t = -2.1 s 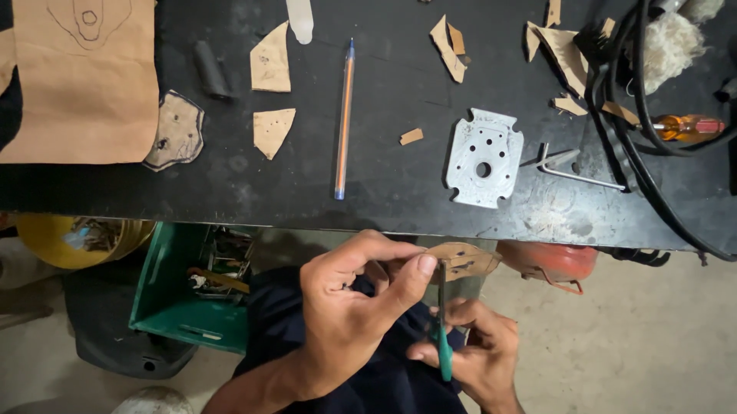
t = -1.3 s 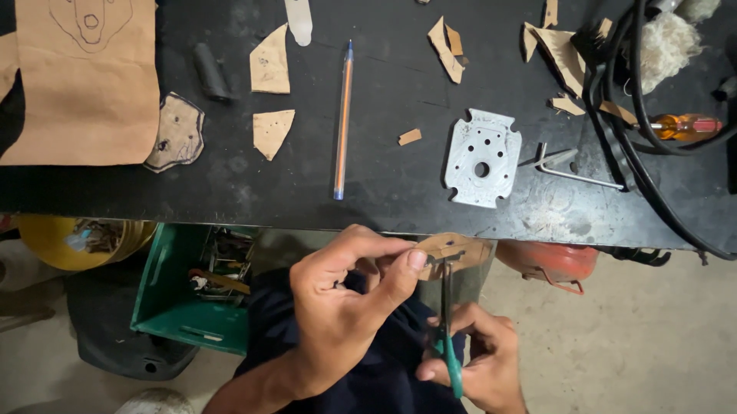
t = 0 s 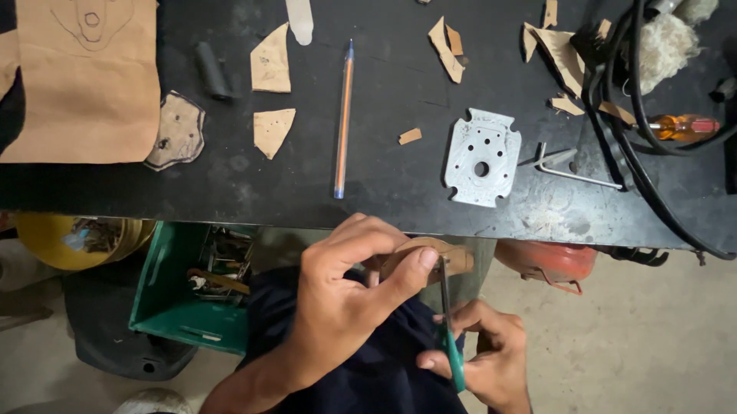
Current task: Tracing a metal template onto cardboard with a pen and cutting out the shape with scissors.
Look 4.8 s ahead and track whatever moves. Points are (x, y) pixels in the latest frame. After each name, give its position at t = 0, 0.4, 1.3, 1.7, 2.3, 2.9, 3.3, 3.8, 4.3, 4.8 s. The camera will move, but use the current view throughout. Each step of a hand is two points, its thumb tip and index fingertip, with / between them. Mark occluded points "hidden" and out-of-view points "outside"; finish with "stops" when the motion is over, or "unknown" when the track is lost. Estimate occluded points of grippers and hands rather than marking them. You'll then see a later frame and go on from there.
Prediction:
green-handled scissors: (448, 322) (445, 322) (455, 317) (460, 313) (456, 312) (453, 309) (455, 312) (452, 314) (601, 356) (587, 271)
brown cardboard cutout with holes: (435, 258) (431, 260) (439, 273) (440, 275) (437, 273) (434, 270) (436, 273) (439, 276) (442, 277) (474, 276)
left hand: (430, 255)/(417, 271) (431, 257)/(408, 277) (445, 275)/(434, 288) (448, 278)/(432, 289) (447, 275)/(428, 284) (445, 272)/(424, 283) (448, 275)/(428, 286) (449, 278)/(429, 287) (441, 268)/(419, 292) (441, 282)/(442, 281)
right hand: (420, 357)/(453, 340) (417, 362)/(450, 339) (447, 386)/(425, 314) (446, 382)/(432, 311) (438, 376)/(441, 324) (438, 372)/(445, 324) (444, 387)/(420, 306) (441, 383)/(418, 281) (507, 350)/(532, 316) (492, 280)/(517, 259)

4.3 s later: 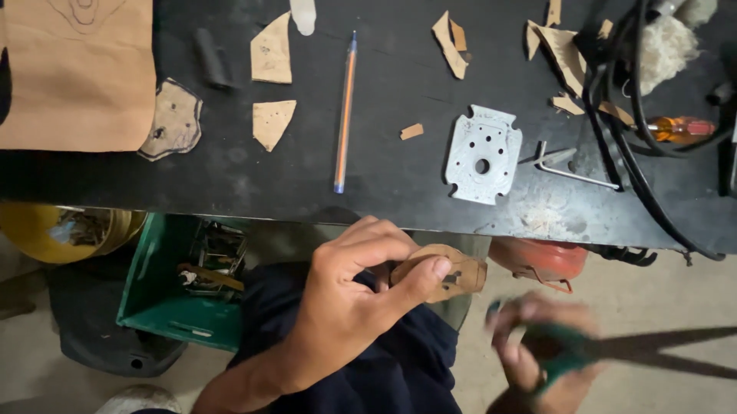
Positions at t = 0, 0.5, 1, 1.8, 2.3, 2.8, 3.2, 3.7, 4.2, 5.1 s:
green-handled scissors: (599, 351) (586, 267) (469, 358) (464, 317) (467, 316) (466, 315) (464, 314) (458, 355) (594, 291) (492, 362)
brown cardboard cutout with holes: (444, 271) (474, 271) (472, 252) (478, 279) (482, 281) (482, 280) (480, 279) (467, 262) (481, 281) (468, 262)
left hand: (444, 263)/(420, 287) (443, 277)/(443, 276) (444, 261)/(435, 265) (449, 281)/(442, 286) (453, 288)/(446, 288) (453, 285)/(445, 288) (452, 285)/(444, 288) (434, 268)/(433, 271) (452, 285)/(448, 285) (439, 261)/(436, 265)
right hand: (505, 346)/(531, 312) (492, 276)/(516, 255) (462, 413)/(434, 348) (455, 397)/(435, 313) (464, 395)/(432, 307) (455, 392)/(439, 322) (451, 391)/(437, 313) (429, 355)/(411, 347) (493, 297)/(528, 275) (482, 403)/(477, 348)

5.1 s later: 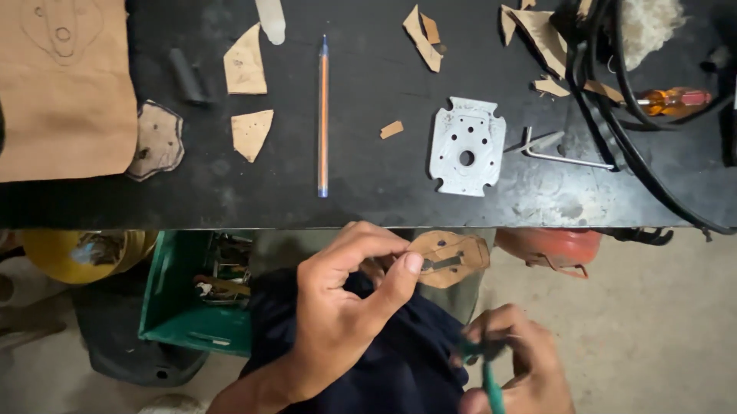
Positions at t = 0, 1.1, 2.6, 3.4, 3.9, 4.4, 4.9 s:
green-handled scissors: (486, 356) (582, 297) (531, 276) (488, 367) (459, 358) (452, 334) (446, 319)
brown cardboard cutout with holes: (447, 258) (464, 279) (431, 263) (410, 264) (414, 260) (415, 248) (430, 257)
left hand: (417, 259)/(416, 263) (464, 291)/(451, 258) (425, 276)/(395, 239) (406, 276)/(362, 255) (409, 273)/(364, 255) (412, 259)/(373, 240) (428, 276)/(387, 248)
right hand: (474, 399)/(474, 343) (480, 289)/(509, 279) (443, 271)/(475, 259) outside/(452, 351) outside/(433, 355) (464, 400)/(428, 332) (456, 399)/(418, 350)

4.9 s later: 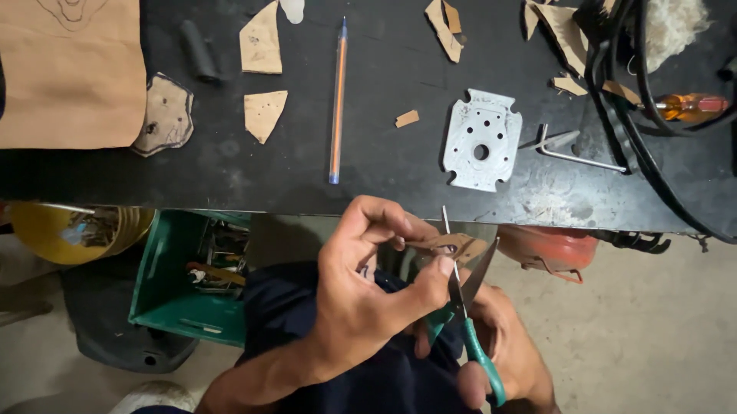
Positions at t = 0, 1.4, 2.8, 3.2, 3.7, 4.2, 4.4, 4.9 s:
green-handled scissors: (463, 310) (558, 239) (475, 297) (473, 292) (466, 299) (461, 297) stops
brown cardboard cutout with holes: (449, 246) (446, 266) (462, 272) (463, 270) (458, 271) (452, 267) stops
left hand: (447, 265)/(405, 236) (434, 253)/(436, 246) (455, 276)/(441, 282) (457, 274)/(445, 278) (449, 272)/(436, 278) (445, 266)/(430, 276) (445, 267)/(430, 274) (442, 263)/(430, 270)
right hand: (478, 390)/(428, 342) (469, 252)/(503, 201) (475, 378)/(434, 286) (460, 370)/(439, 279) (460, 372)/(434, 289) (450, 374)/(439, 276) (445, 371)/(440, 276) (439, 362)/(439, 290)

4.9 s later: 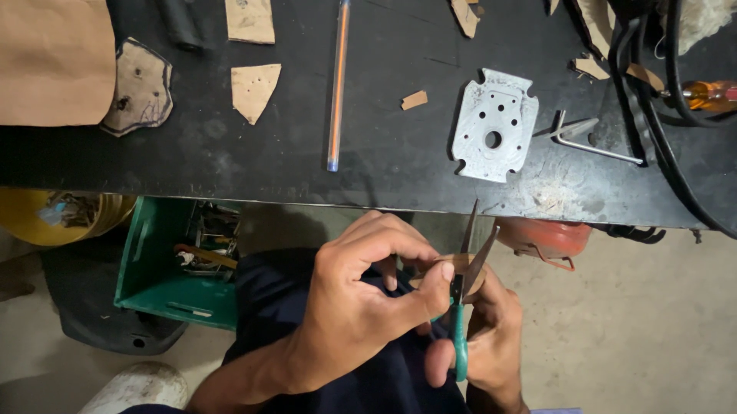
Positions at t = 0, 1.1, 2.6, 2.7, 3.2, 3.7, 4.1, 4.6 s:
green-handled scissors: (459, 297) (456, 299) (452, 292) (450, 301) (581, 273) (486, 359) (442, 329) (466, 301)
brown cardboard cutout with holes: (455, 267) (455, 254) (453, 258) (451, 251) (437, 255) (432, 262) (453, 271) (454, 286)
left hand: (447, 265)/(434, 272) (443, 256)/(445, 254) (448, 260)/(444, 261) (439, 249)/(442, 249) (433, 251)/(449, 222) (418, 250)/(414, 245) (433, 264)/(427, 259) (457, 285)/(445, 279)
right hand: (440, 370)/(439, 288) (445, 382)/(423, 292) (427, 359)/(437, 257) (435, 376)/(426, 242) (477, 313)/(501, 260) outside/(424, 348) (432, 411)/(418, 315) (458, 395)/(425, 291)

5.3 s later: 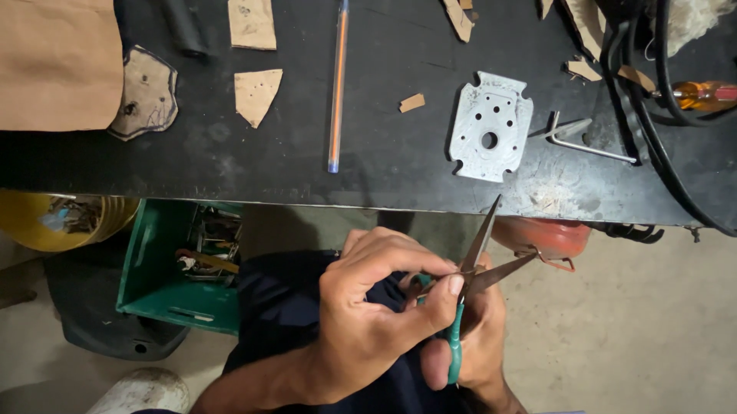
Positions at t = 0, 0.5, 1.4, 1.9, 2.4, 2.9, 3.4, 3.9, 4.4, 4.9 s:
green-handled scissors: (464, 292) (458, 299) (553, 252) (557, 254) (543, 296) (581, 292) (482, 328) (486, 313) (479, 312) (479, 313)
brown cardboard cutout with holes: (451, 278) (451, 274) (424, 262) (425, 254) (409, 263) (406, 246) (423, 252) (443, 268) (439, 277) (438, 280)
left hand: (457, 277)/(448, 279) (456, 269)/(447, 269) (437, 261)/(439, 241) (445, 257)/(440, 230) (453, 271)/(434, 228) (420, 245)/(415, 231) (431, 247)/(427, 247) (449, 269)/(447, 258) (452, 281)/(451, 272) (454, 285)/(445, 275)
right hand: (436, 374)/(439, 274) (441, 386)/(434, 277) (463, 266)/(485, 245) (464, 255)/(492, 241) (453, 269)/(488, 260) (531, 345)/(509, 265) (530, 394)/(447, 328) (570, 375)/(437, 334) (565, 375)/(430, 340) (569, 391)/(435, 351)

